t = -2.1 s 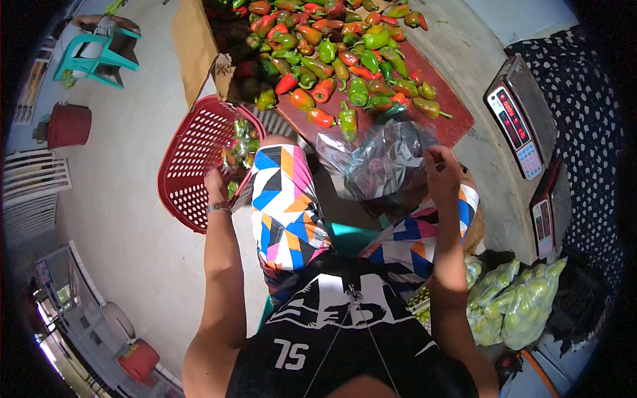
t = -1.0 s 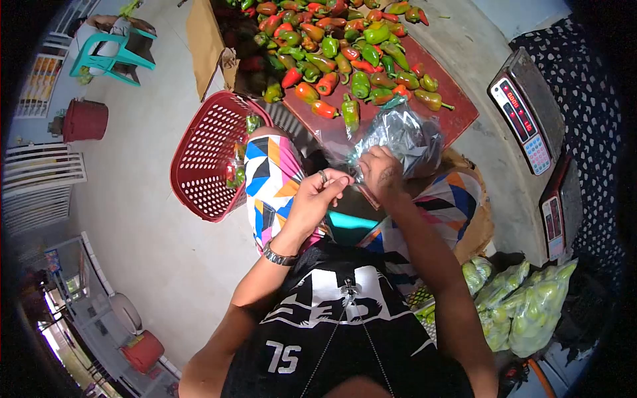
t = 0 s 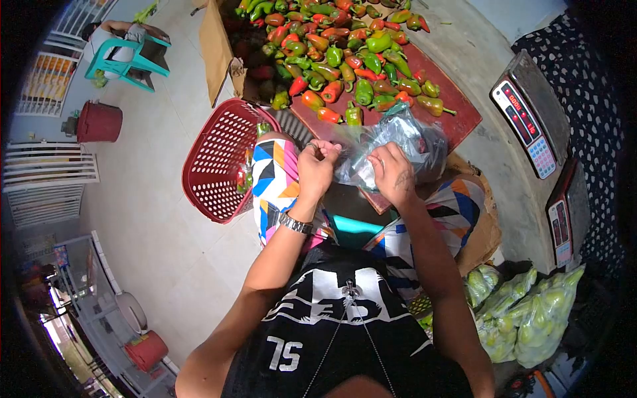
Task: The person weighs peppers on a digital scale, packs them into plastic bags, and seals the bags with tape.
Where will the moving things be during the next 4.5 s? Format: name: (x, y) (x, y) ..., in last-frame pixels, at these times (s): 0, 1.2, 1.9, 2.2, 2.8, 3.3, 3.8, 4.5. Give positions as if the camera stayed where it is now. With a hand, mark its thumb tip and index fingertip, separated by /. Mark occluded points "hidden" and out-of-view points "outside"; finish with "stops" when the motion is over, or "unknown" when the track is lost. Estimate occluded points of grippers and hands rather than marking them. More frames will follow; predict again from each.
clear plastic bag: (353, 151) (362, 150) (350, 147) (354, 153) (391, 155) (399, 105) (358, 127) (290, 116)
left hand: (339, 145)/(333, 148) (351, 141)/(350, 141) (364, 169)/(357, 168) (341, 160)/(334, 162) (353, 173)/(359, 172) (344, 100)/(367, 59) (319, 153)/(324, 111) (277, 165)/(267, 127)
right hand: (371, 159)/(377, 157) (382, 151)/(387, 149) (362, 162)/(362, 161) (376, 156)/(378, 158) (428, 160)/(436, 155) (457, 138)/(429, 119) (385, 153)/(381, 136) (320, 162)/(308, 153)

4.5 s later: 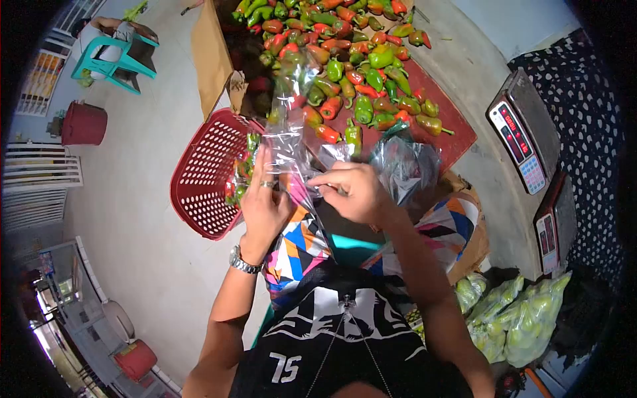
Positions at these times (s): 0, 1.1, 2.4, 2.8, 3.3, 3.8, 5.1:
clear plastic bag: (289, 134) (286, 151) (288, 143) (283, 136) stops
large light green pepper: (381, 57) (392, 71) hidden (554, 134) (547, 139) (546, 130) (546, 130)
small green pepper: hidden (373, 75) (537, 111) (535, 104) stops
red-orange pepper: (366, 91) (366, 91) (366, 91) (366, 91) (366, 91) (366, 91) (419, 107)
left hand: (278, 190)/(269, 150) (269, 189)/(256, 150) (275, 182)/(261, 146) (273, 182)/(258, 145) (271, 185)/(259, 152) (274, 183)/(258, 147) (273, 182)/(259, 146)
right hand: (325, 190)/(314, 181) (392, 56)/(384, 55) (536, 109)/(540, 117) (555, 113)/(548, 118) (553, 126)/(552, 136) (469, 94)/(468, 89) (426, 86)/(419, 91)

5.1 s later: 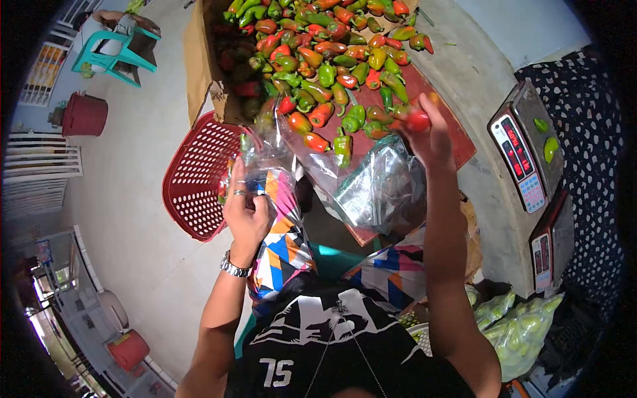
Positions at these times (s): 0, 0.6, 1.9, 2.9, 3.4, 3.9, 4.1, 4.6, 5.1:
clear plastic bag: (266, 151) (263, 154) (270, 151) (283, 152) (282, 152) (284, 151) (283, 151) stops
red-orange pepper: (414, 119) (345, 144) (529, 123) (539, 123) stops
red pepper: (316, 142) (316, 142) (528, 136) (536, 172) (538, 192) (540, 181) (557, 165) (544, 144) (545, 148)
left hand: (254, 196)/(239, 159) (250, 196)/(236, 161) (252, 196)/(244, 160) (266, 192)/(259, 154) (262, 193)/(255, 157) stops
right hand: (422, 97)/(414, 102) (338, 146)/(355, 146) (522, 128)/(527, 135) (540, 132)/(549, 128) (551, 183)/(543, 176) (539, 179)/(538, 174) (549, 163)/(559, 167) (538, 145)/(551, 145) (482, 194)/(482, 196)

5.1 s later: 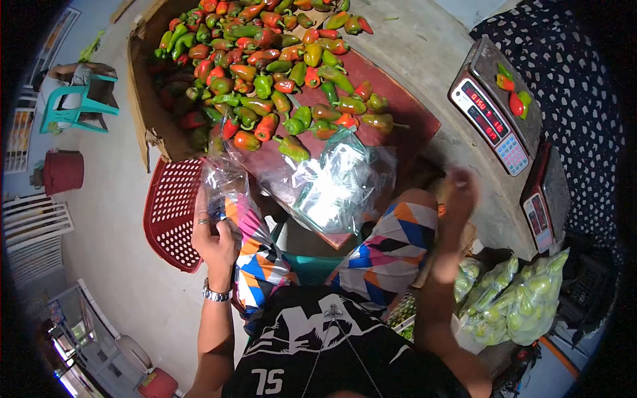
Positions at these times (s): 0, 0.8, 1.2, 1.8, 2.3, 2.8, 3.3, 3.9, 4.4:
olive green pepper: (324, 113) (324, 113) (324, 113) (324, 113) (321, 112) (443, 73) (535, 120) (531, 125) (531, 125)
left hand: (215, 223)/(203, 191) (215, 223)/(202, 192) (216, 224)/(202, 192) (215, 224)/(202, 192) (212, 226)/(204, 197) (217, 223)/(211, 196) (220, 220)/(216, 195) (218, 222)/(212, 196) (217, 223)/(211, 194)
right hand: (452, 171)/(453, 173) (403, 191)/(408, 201) (411, 187)/(413, 191) (360, 133)/(368, 138) (321, 115)/(321, 100) (443, 66)/(442, 63) (532, 118)/(539, 124) (507, 154)/(514, 155) (403, 207)/(421, 193)

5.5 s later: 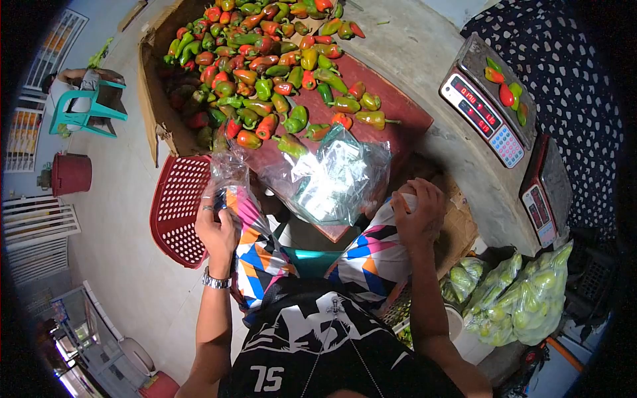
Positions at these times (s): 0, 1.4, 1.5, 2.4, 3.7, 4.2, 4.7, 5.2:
slim dark green pepper: (325, 94) (325, 94) (324, 90) hidden (316, 119) stops
small orange-red pepper: (341, 120) (341, 120) (341, 120) (341, 120) (341, 120) (357, 109) hidden hidden
bright green pepper: hidden hidden hidden hidden hidden hidden (343, 106) (312, 109)
right hand: (398, 196)/(413, 183) (334, 89)/(340, 87) (325, 99)/(335, 95) (475, 66)/(472, 81) (353, 100)/(352, 95) (354, 126)/(342, 104) (337, 115)/(339, 92) (314, 107)/(307, 110)

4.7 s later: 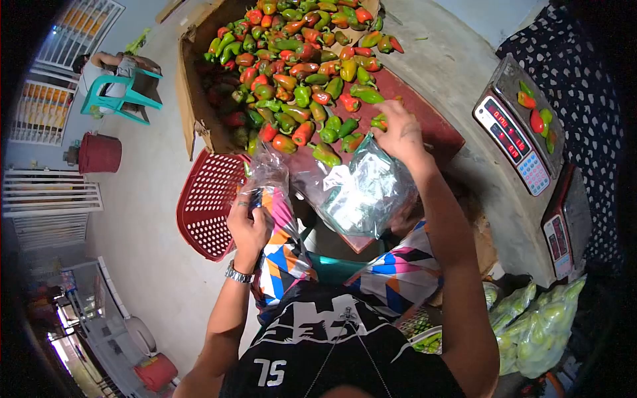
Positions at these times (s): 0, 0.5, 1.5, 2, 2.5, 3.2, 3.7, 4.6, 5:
green-brown pepper: (351, 142) hidden hidden (527, 103) stops
bright green pepper: (379, 121) (350, 122) (543, 92) hidden hidden (527, 84) (396, 103) (348, 115) (347, 127)
right hand: (373, 129)/(377, 106) (352, 120)/(345, 121) (539, 94)/(543, 86) (526, 110)/(526, 92) (529, 78)/(539, 83) (524, 82)/(533, 79) (405, 84)/(391, 95) (340, 121)/(345, 116) (340, 129)/(348, 125)

